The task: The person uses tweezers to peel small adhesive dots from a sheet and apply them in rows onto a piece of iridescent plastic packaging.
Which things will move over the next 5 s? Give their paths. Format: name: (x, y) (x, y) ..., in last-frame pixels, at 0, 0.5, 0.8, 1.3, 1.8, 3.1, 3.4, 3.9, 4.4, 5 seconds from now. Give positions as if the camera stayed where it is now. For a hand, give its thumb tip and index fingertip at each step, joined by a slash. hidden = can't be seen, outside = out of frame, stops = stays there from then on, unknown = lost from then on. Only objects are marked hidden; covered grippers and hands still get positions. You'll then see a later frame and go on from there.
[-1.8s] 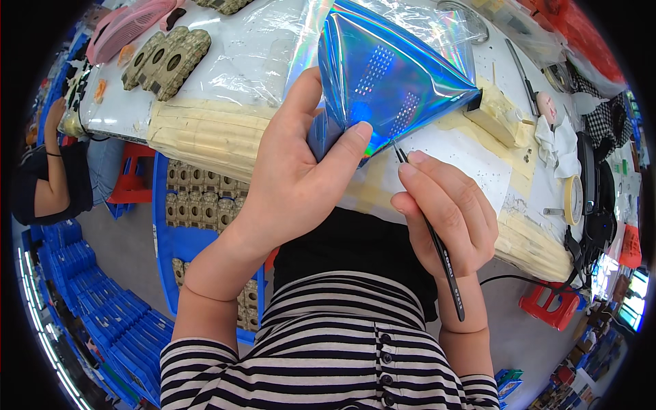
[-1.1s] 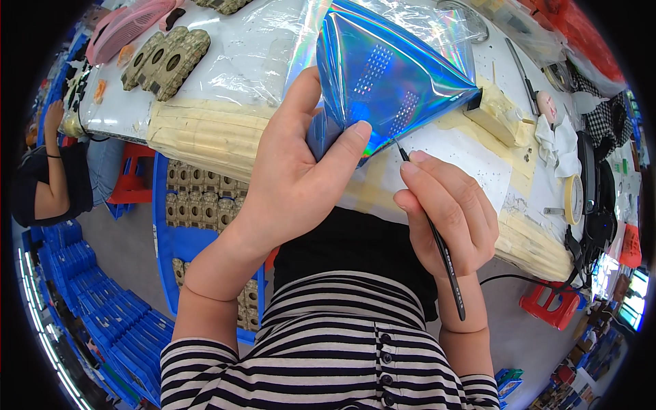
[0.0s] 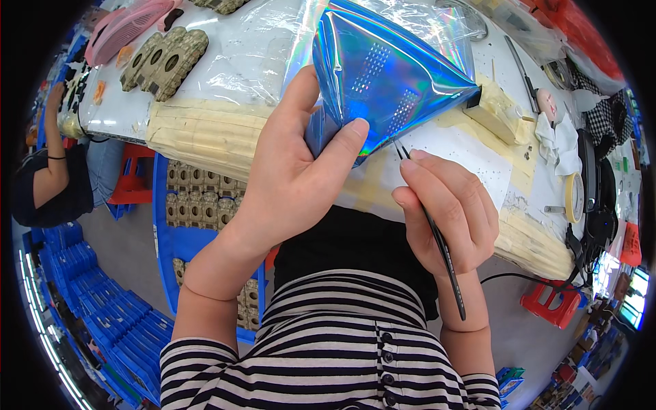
iridescent plastic sheet with clear film: (377, 75) (376, 75) (376, 74) (376, 73) (372, 72) (385, 81) (386, 120) (379, 121) (375, 124) (373, 124)
black tweezers: (436, 232) (433, 234) (432, 234) (443, 241) (428, 213) (520, 236) (574, 230) (504, 181) (487, 188) (486, 185)
right hand: (386, 184)/(409, 163) (386, 185)/(407, 164) (385, 186)/(405, 164) (395, 202)/(418, 179) (388, 191)/(411, 186) (515, 263)/(513, 184) (562, 242)/(581, 174) (461, 220)/(466, 167) (431, 194)/(434, 170) (433, 191)/(434, 170)

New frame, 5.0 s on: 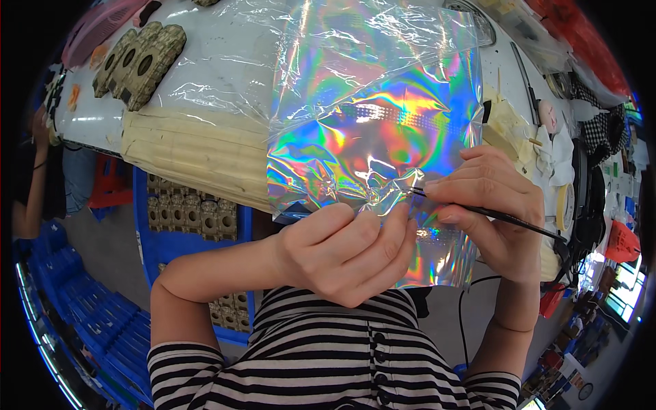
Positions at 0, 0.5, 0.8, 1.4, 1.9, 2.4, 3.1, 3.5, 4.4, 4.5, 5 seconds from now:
iridescent plastic sheet with clear film: (373, 136) (373, 136) (373, 136) (383, 138) (383, 142) (338, 138) (324, 153) (320, 146) (324, 177) (312, 161) (345, 157)
black tweezers: (490, 212) (487, 211) (488, 208) (562, 217) (512, 213) (505, 199) (423, 296) (414, 288) (438, 304) (432, 299) (446, 278)
left hand: (392, 230)/(394, 226) (391, 230)/(394, 227) (390, 233)/(403, 225) (376, 230)/(406, 218) (348, 218)/(375, 207) (299, 223)/(320, 219) (308, 248)/(325, 239) (271, 216)/(280, 206) (196, 145)/(222, 126) (166, 141)/(192, 114) (106, 123)/(148, 65)
right hand: (436, 215)/(438, 193) (432, 215)/(434, 193) (434, 209)/(437, 190) (546, 203)/(537, 188) (466, 195)/(472, 179) (471, 190)/(472, 178) (388, 322)/(401, 297) (369, 296)/(386, 279) (394, 313)/(413, 298) (389, 303)/(407, 292) (399, 290)/(424, 267)

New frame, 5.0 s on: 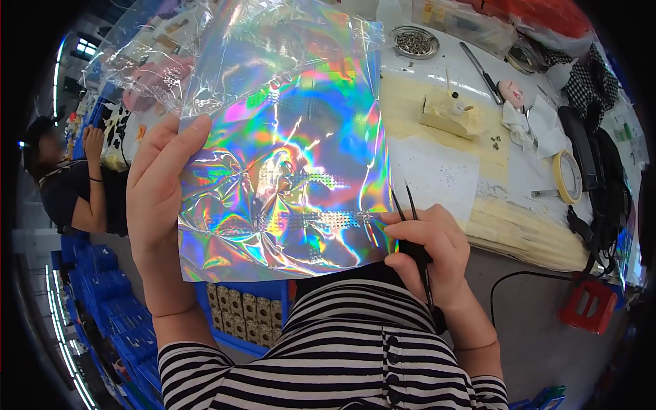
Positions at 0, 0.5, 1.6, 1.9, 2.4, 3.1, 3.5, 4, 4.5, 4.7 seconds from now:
iridescent plastic sheet with clear film: (287, 138) (301, 144) (301, 151) (302, 148) (290, 144) (280, 146) (288, 148) (284, 144) (276, 134) (277, 135)
black tweezers: (418, 246) (346, 225) (351, 226) (380, 209) (373, 207) (396, 203) (431, 211) (416, 203) (421, 209) (419, 189)
left hand: (197, 123)/(210, 108) (213, 129)/(234, 104) (205, 130)/(221, 110) (220, 127)/(241, 97) (211, 125)/(229, 103) (194, 131)/(213, 104) (192, 127)/(209, 109) (178, 129)/(193, 103) (173, 131)/(183, 114) (182, 139)/(181, 114)
right hand: (377, 260)/(390, 232) (304, 273)/(323, 209) (349, 215)/(337, 211) (376, 200)/(367, 191) (367, 198)/(361, 191) (397, 192)/(385, 182) (413, 203)/(405, 190) (416, 191)/(405, 183) (410, 195)/(405, 189) (415, 183)/(401, 171)

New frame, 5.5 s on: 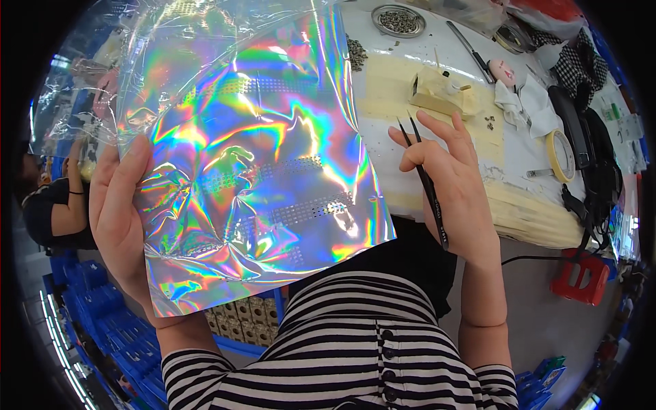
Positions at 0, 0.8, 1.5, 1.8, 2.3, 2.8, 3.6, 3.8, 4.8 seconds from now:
iridescent plastic sheet with clear film: (249, 138) (275, 149) (258, 140) (261, 143) (216, 128) (275, 110) (300, 132) (306, 132) (239, 105)
black tweezers: (426, 179) (436, 163) (423, 154) (412, 152) (425, 161) (457, 227) (443, 115) (433, 127) (514, 223)
left hand: (155, 154)/(143, 123) (142, 159)/(161, 135) (149, 167)/(160, 141) (158, 157)/(174, 132) (135, 179)/(114, 153) (193, 161)/(186, 135) (187, 216)/(149, 173) (347, 227)/(261, 125) (253, 206)/(232, 174)
right hand: (425, 173)/(413, 161) (376, 150)/(409, 143) (382, 132)/(402, 129) (365, 138)/(387, 131) (385, 140)/(408, 138) (395, 222)/(402, 171) (424, 82)/(403, 76) (411, 92)/(394, 84) (456, 223)/(472, 154)

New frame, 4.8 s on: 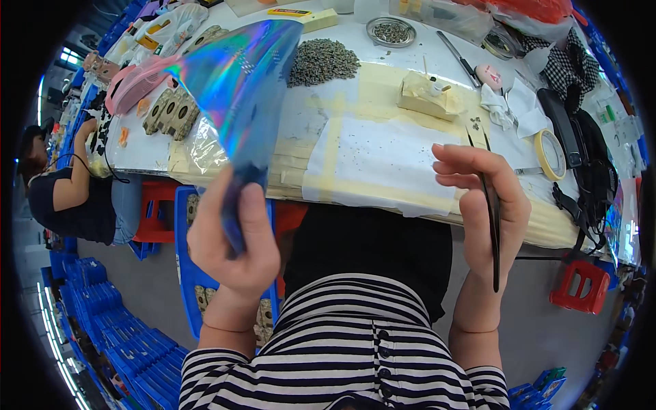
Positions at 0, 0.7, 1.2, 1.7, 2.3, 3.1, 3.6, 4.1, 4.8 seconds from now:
iridescent plastic sheet with clear film: (241, 102) (363, 174) (429, 204) (542, 263) (482, 206) (452, 193) (451, 196) (458, 223) (456, 208)
black tweezers: (491, 205) (494, 211) (546, 233) (624, 263) (526, 156) (489, 197) (496, 172) (422, 134) (491, 174)
left hand: (249, 191)/(232, 161) (313, 224)/(261, 107) (412, 195)/(411, 172) (498, 285)/(499, 273) (458, 207)/(462, 178) (412, 177)/(412, 150) (419, 186)/(414, 147) (439, 200)/(434, 179) (434, 190)/(437, 161)
right hand: (431, 206)/(448, 144) (446, 182)/(434, 167) (492, 218)/(486, 188) (594, 221)/(601, 219) (513, 134)/(509, 118) (483, 216)/(470, 165) (480, 163)/(466, 157) (389, 141)/(397, 126) (528, 193)/(475, 129)

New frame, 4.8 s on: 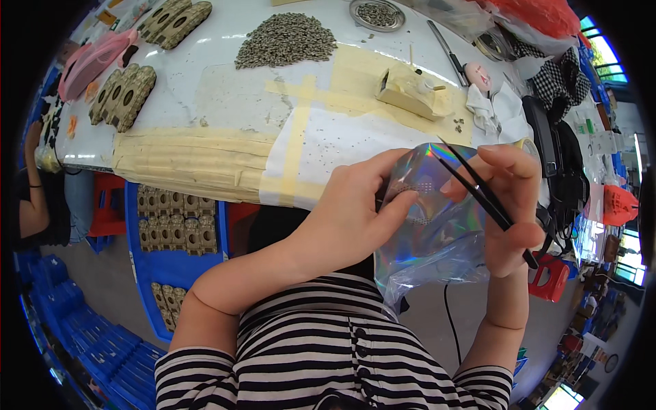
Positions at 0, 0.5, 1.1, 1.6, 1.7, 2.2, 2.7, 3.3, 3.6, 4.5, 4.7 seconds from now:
iridescent plastic sheet with clear film: (433, 217) (432, 208) (432, 206) (429, 205) (429, 205) (430, 205) (429, 204) stops
black tweezers: (487, 200) (470, 202) (466, 203) (463, 203) (463, 203) (461, 210) (460, 208) (461, 208) (461, 208) (458, 207) (455, 208)
left hand: (411, 197)/(415, 164) (400, 168)/(402, 148) (401, 165)/(405, 142) (400, 164)/(403, 139) (400, 164)/(402, 137) (401, 165)/(402, 134) stops
right hand: (531, 238)/(468, 140) (435, 201)/(441, 178) (435, 196)/(437, 173) (429, 198)/(433, 174) (428, 199)/(432, 175) (427, 202)/(432, 182) (426, 201)/(430, 181) (428, 201)/(432, 181) (427, 200)/(430, 181) (424, 200)/(427, 180) (422, 200)/(424, 180)

